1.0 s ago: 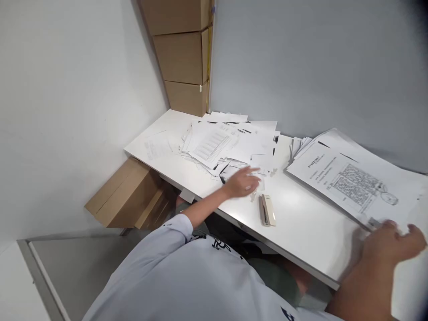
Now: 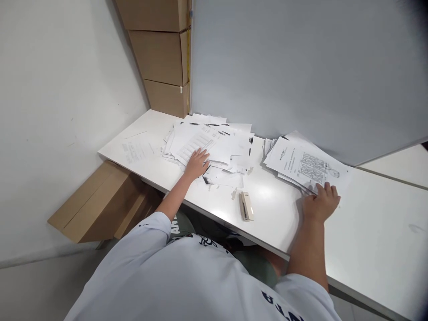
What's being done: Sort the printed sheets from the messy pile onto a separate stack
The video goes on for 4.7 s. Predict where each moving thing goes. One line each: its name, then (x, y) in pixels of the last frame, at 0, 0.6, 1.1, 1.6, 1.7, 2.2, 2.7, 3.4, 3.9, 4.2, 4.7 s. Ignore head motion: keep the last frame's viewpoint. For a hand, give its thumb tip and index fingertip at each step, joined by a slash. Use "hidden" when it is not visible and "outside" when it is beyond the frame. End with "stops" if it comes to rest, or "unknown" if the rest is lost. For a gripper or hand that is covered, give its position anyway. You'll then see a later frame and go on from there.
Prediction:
small sheets with printed table: (195, 145) (196, 145) (199, 146) (200, 156) (202, 164) (183, 181) (192, 185) (202, 178) (253, 244) (293, 260) (286, 247)
left hand: (207, 162)/(209, 156) (208, 161)/(211, 157) (207, 158)/(209, 158) (203, 172)/(203, 174) (200, 181)/(200, 183) (154, 188)/(154, 188) (178, 194)/(178, 191) (182, 174)/(177, 166) (212, 193)/(211, 180) (239, 221)/(238, 201) (262, 210)/(261, 189)
right hand: (311, 197)/(313, 183) (311, 202)/(308, 190) (313, 202)/(308, 191) unknown

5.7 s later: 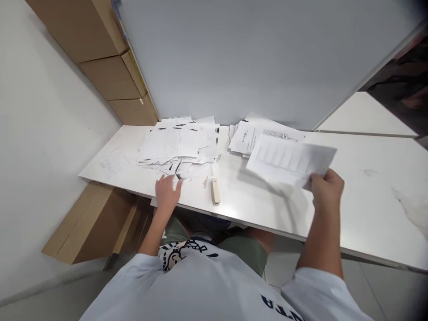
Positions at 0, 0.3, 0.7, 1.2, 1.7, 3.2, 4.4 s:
small sheets with printed table: (261, 155) (264, 140) (254, 143) stops
sheets with faint writing and black edge marks: (171, 143) (171, 143) (171, 144) (170, 142) (168, 144) (161, 174) (171, 188)
left hand: (180, 184)/(176, 179) (142, 213)/(143, 210) (169, 162)/(169, 154) (170, 154)/(171, 153) (155, 153)/(158, 153) (169, 191)/(165, 180) (177, 215)/(183, 211)

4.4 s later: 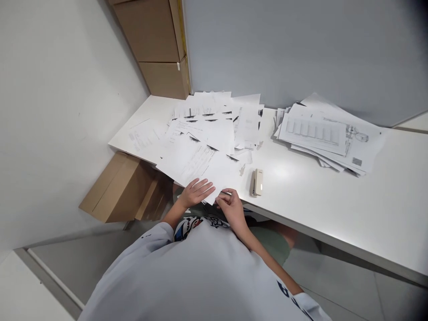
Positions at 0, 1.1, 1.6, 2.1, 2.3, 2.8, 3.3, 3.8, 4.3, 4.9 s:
sheets with faint writing and black edge marks: (198, 166) (198, 166) (197, 169) (200, 151) (201, 152) (248, 183) (297, 240) (292, 234) (302, 242) (296, 239)
left hand: (207, 193)/(214, 190) (158, 153)/(153, 142) unknown
right hand: (217, 198)/(224, 193) (224, 176)/(227, 165) (226, 175)/(226, 167) (231, 176)/(229, 171) (232, 175)/(229, 171) (283, 215)/(281, 212) (356, 274)/(354, 269) (348, 276)/(345, 267) (354, 282)/(352, 272) (353, 281)/(348, 273)

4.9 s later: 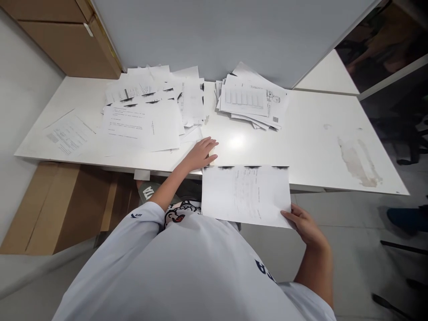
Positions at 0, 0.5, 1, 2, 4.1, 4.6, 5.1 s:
sheets with faint writing and black edge marks: (246, 195) (251, 193) (251, 199) (254, 189) (247, 101) stops
sheets with typed paragraphs: (140, 126) (140, 126) (140, 126) (140, 126) (140, 126) (139, 132) (136, 153)
left hand: (217, 156)/(220, 145) (218, 156)/(221, 145) (219, 156)/(221, 145) (221, 156)/(223, 146) (213, 154)/(218, 145) (145, 147)/(139, 139) (162, 175)/(155, 165)
right hand: (281, 210)/(278, 206) (287, 208)/(285, 203) (288, 214)/(287, 209) (291, 198)/(291, 201) unknown

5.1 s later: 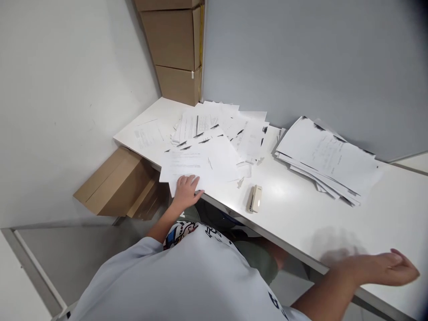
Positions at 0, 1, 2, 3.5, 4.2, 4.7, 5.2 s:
sheets with typed paragraphs: (197, 165) (181, 157) (180, 175) (214, 188) (219, 189) (209, 192) (212, 180)
title page with bold text: hidden (199, 176) (213, 126) (214, 131) stops
left hand: (202, 189)/(199, 178) (159, 168)/(164, 162) (157, 181)/(156, 175) (191, 191)/(197, 187) (186, 189)/(183, 177) (182, 183)/(179, 179) (186, 178)/(184, 175)
right hand: (395, 248)/(388, 233) (221, 174)/(226, 165) (238, 127)/(238, 123) (225, 208)/(232, 200) (223, 207)/(229, 199) (217, 211)/(223, 203) unknown

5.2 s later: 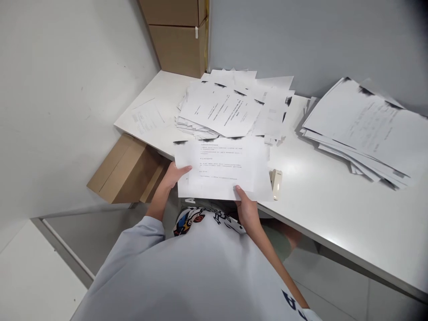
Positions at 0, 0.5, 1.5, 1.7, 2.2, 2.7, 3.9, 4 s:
sheets with typed paragraphs: (223, 168) (243, 170) (267, 228) (268, 236) (282, 233) (290, 233) (289, 221) (284, 213)
left hand: (193, 167)/(191, 162) (210, 158)/(209, 151) (238, 208)/(234, 200) (240, 217)/(236, 207) (249, 211)/(245, 202) (251, 217)/(247, 208) (256, 205)/(250, 195) (254, 201)/(250, 193)

